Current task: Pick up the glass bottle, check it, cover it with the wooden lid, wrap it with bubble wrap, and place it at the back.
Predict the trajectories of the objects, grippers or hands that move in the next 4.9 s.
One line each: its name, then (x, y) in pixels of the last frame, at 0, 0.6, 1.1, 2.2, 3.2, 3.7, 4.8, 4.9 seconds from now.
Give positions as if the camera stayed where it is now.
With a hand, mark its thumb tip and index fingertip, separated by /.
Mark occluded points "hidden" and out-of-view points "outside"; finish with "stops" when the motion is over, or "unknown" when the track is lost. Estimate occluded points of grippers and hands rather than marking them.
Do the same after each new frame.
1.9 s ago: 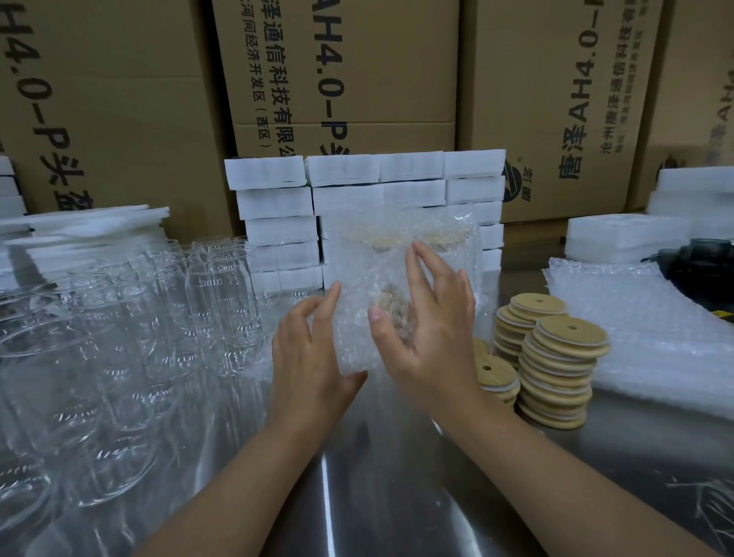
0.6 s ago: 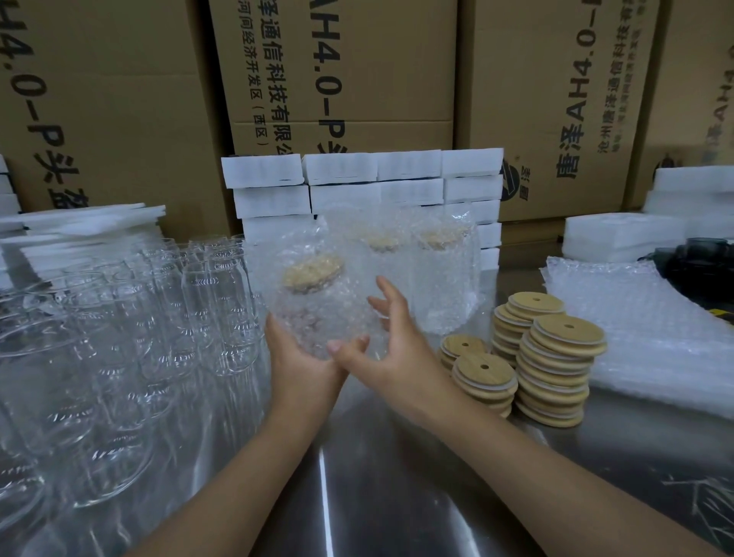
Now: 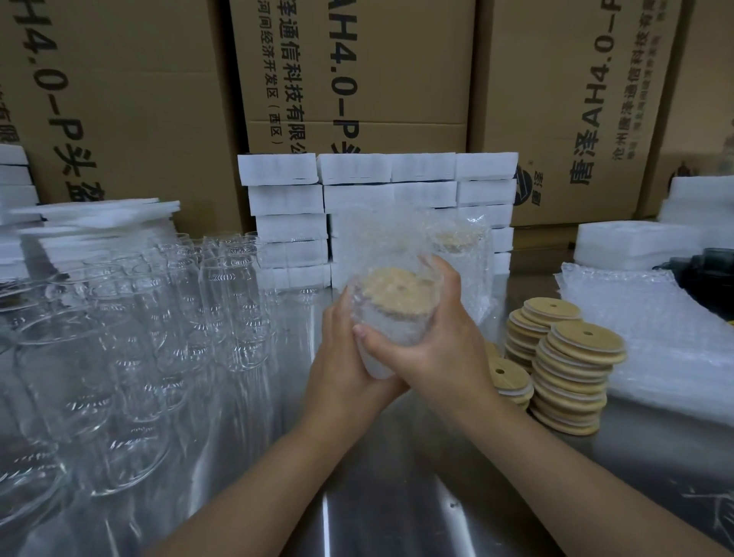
bubble-wrapped glass bottle with wooden lid: (392, 312) (444, 288) (394, 283) (331, 278) stops
clear glass bottle: (236, 314) (236, 314) (236, 314) (236, 314) (361, 300) (361, 330) (368, 340) (371, 341)
left hand: (428, 368)/(366, 279) (412, 357)/(358, 282) (398, 389)/(368, 347) (403, 392)/(382, 376) (385, 353)/(321, 325) (372, 361)/(323, 319) (402, 380)/(327, 304) (404, 382)/(325, 305)
right hand: (353, 333)/(416, 252) (429, 281)/(480, 252) (375, 267)/(418, 231) (318, 255)/(317, 215) (362, 312)/(402, 305) (334, 363)/(369, 284) (353, 323)/(385, 299) (359, 304)/(386, 302)

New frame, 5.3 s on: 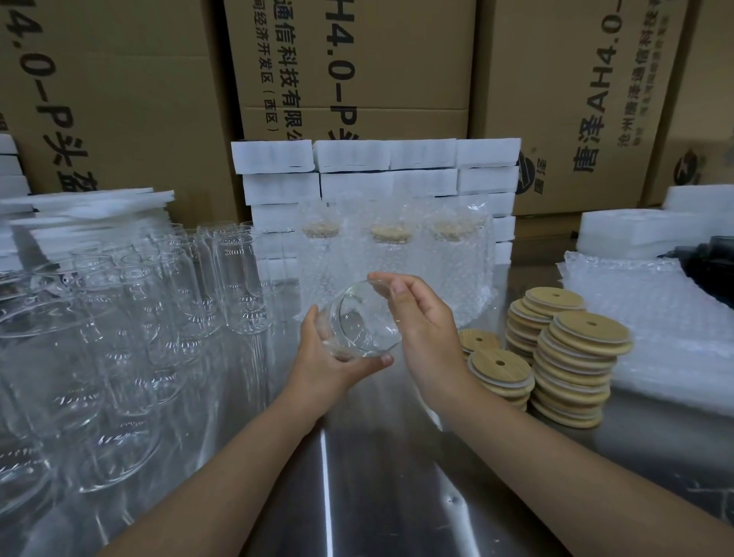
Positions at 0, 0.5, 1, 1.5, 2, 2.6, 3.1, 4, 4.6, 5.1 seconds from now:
clear glass bottle: (359, 320) (352, 309) (349, 297) (311, 304) (342, 315) (366, 324) (374, 327) (374, 323) (374, 310) (387, 305)
left hand: (394, 362)/(336, 304) (394, 345)/(324, 288) (389, 333)/(317, 280) (303, 293)/(353, 311) (314, 287)/(374, 316) (332, 293)/(393, 343) (338, 300)/(388, 325) (341, 303)/(406, 348) (394, 329)/(391, 303) (362, 310)/(378, 294)
right hand: (390, 282)/(368, 279) (363, 315)/(386, 259) (374, 301)/(376, 267) (346, 341)/(335, 304) (315, 371)/(342, 279) (329, 345)/(363, 283) (345, 324)/(372, 282) (373, 297)/(367, 283) (381, 291)/(400, 243) (390, 282)/(416, 251)

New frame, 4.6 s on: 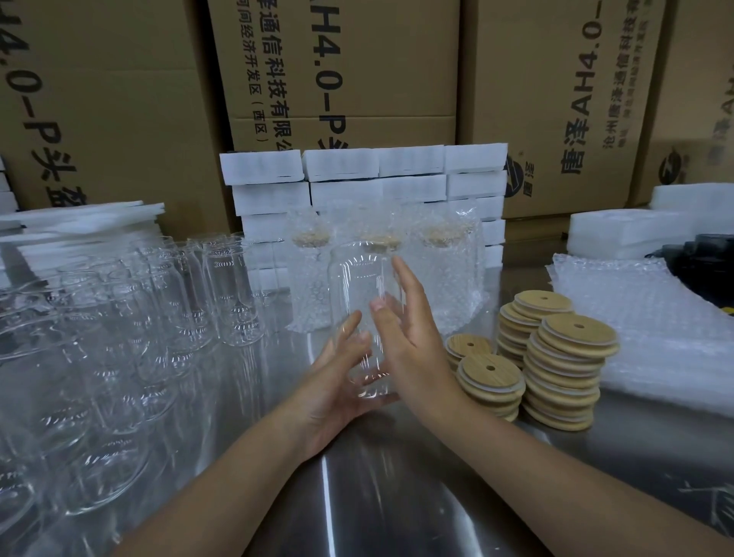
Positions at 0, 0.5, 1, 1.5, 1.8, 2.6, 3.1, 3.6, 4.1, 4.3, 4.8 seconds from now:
clear glass bottle: (365, 318) (378, 313) (382, 316) (389, 315) (390, 324) (382, 309) (350, 323) (334, 323) (334, 323) (346, 323) (368, 332)
round wooden lid: (468, 345) (468, 345) (468, 345) (468, 345) (468, 345) (468, 345) (468, 345) (447, 340) (428, 336) (424, 287) (419, 256)
left hand: (382, 338)/(381, 311) (351, 320)/(367, 302) (403, 354)/(374, 309) (371, 332)/(355, 277) (364, 321)/(369, 306) (352, 322)/(375, 317) (371, 321)/(364, 319) (351, 326)/(341, 315) (368, 334)/(319, 300) (376, 345)/(320, 302) (394, 365)/(342, 307)
right hand: (369, 299)/(387, 251) (378, 291)/(404, 259) (372, 302)/(417, 261) (384, 295)/(408, 271) (389, 290)/(397, 284) (366, 302)/(415, 264) (377, 280)/(365, 277) (431, 346)/(443, 325) (419, 336)/(431, 303) (400, 286)/(439, 243) (406, 264)/(433, 273)

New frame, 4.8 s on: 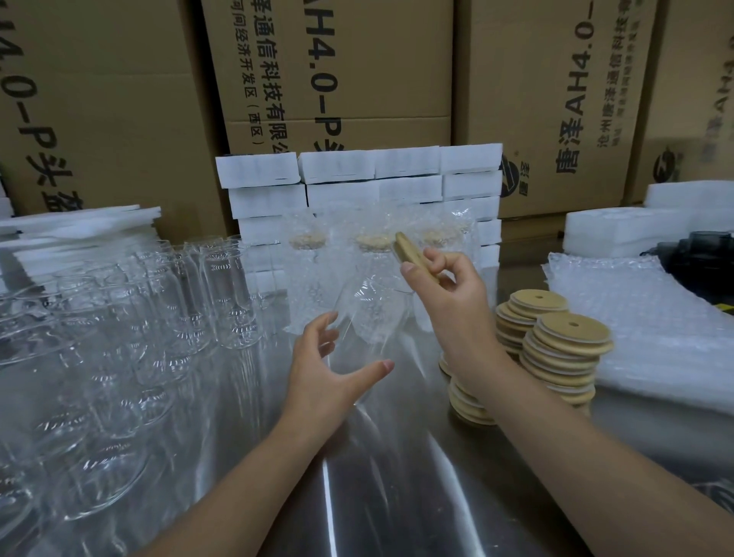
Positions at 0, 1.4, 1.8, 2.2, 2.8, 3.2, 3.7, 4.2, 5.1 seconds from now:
clear glass bottle: (365, 333) (362, 334) (344, 331) (332, 327) (279, 299) (289, 304) (300, 307) (302, 307) (330, 317)
round wooden lid: (413, 257) (380, 279) (349, 263) (319, 255) (245, 235) (259, 241) (261, 239) (251, 240) (305, 239)
bubble wrap bag: (635, 317) (635, 317) (632, 313) (608, 304) (361, 371) (363, 369) (370, 356) (370, 357) (375, 360)
left hand: (390, 365)/(339, 308) (389, 365)/(340, 309) (372, 341)/(330, 310) (359, 326)/(319, 307) (323, 300)/(267, 287) (324, 302)/(274, 290) (332, 311)/(292, 288) (319, 303)/(293, 293) (354, 329)/(322, 294)
right hand: (402, 265)/(428, 273) (387, 272)/(382, 243) (573, 262)/(586, 258) (605, 248)/(622, 257) (348, 357)/(353, 368) (338, 427)/(342, 396) (357, 376)/(362, 393) (363, 409)/(352, 405) (375, 357)/(370, 366)

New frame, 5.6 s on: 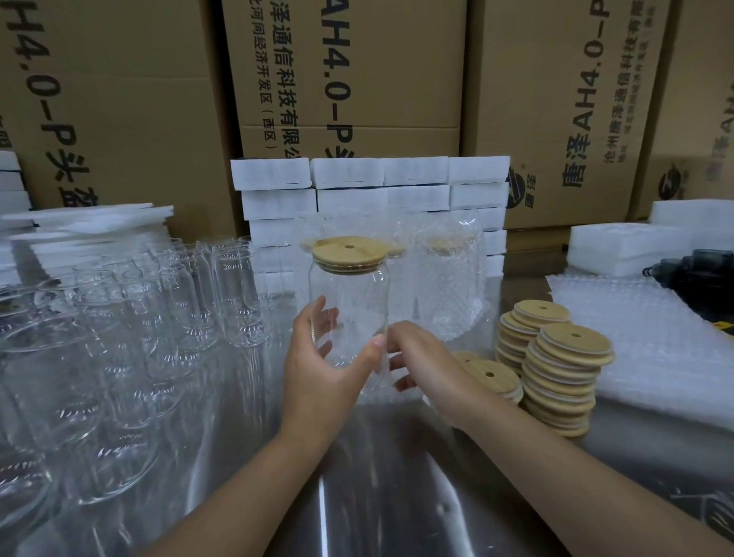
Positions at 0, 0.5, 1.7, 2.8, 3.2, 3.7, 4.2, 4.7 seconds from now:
clear glass bottle: (349, 322) (375, 332) (410, 310) (323, 338) (349, 345) (369, 336) (375, 327) (395, 307)
round wooden lid: (350, 251) (391, 280) (438, 259) (294, 285) (348, 290) (363, 275) (380, 279) (406, 282)
bubble wrap bag: (378, 368) (372, 371) (375, 338) (351, 361) (351, 353) (369, 324) (375, 314) (392, 294)
left hand: (384, 338)/(327, 292) (403, 363)/(350, 289) (412, 374)/(359, 286) (357, 318)/(270, 286) (381, 332)/(284, 269) (370, 340)/(317, 275) (369, 339)/(350, 287) (390, 351)/(351, 286)
right hand: (383, 338)/(366, 347) (351, 336)/(386, 301) (379, 308)/(430, 281) (348, 348)/(361, 303) (330, 394)/(362, 309) (351, 345)/(403, 284) (351, 349)/(405, 273) (359, 340)/(416, 271)

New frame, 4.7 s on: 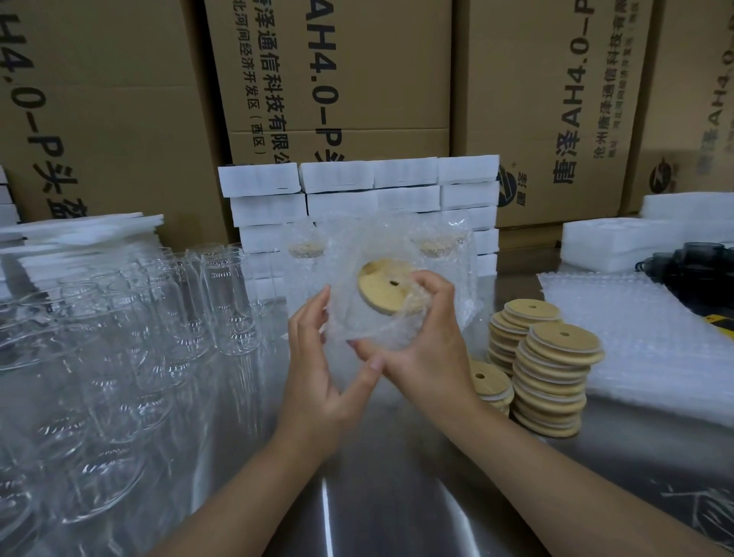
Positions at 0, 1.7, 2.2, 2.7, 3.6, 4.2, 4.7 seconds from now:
clear glass bottle: (378, 312) (320, 300) stops
round wooden lid: (390, 286) (320, 257) stops
bubble wrap bag: (376, 299) (320, 292) stops
clear glass bottle: (69, 425) (69, 425) (125, 433) (343, 320) (344, 340) (355, 345) (362, 346)
right hand: (345, 346)/(399, 275) (35, 403)/(43, 304) (103, 439)/(144, 406) (347, 303)/(391, 308) (308, 363)/(350, 296) (318, 349)/(372, 310) (372, 302)/(381, 312)

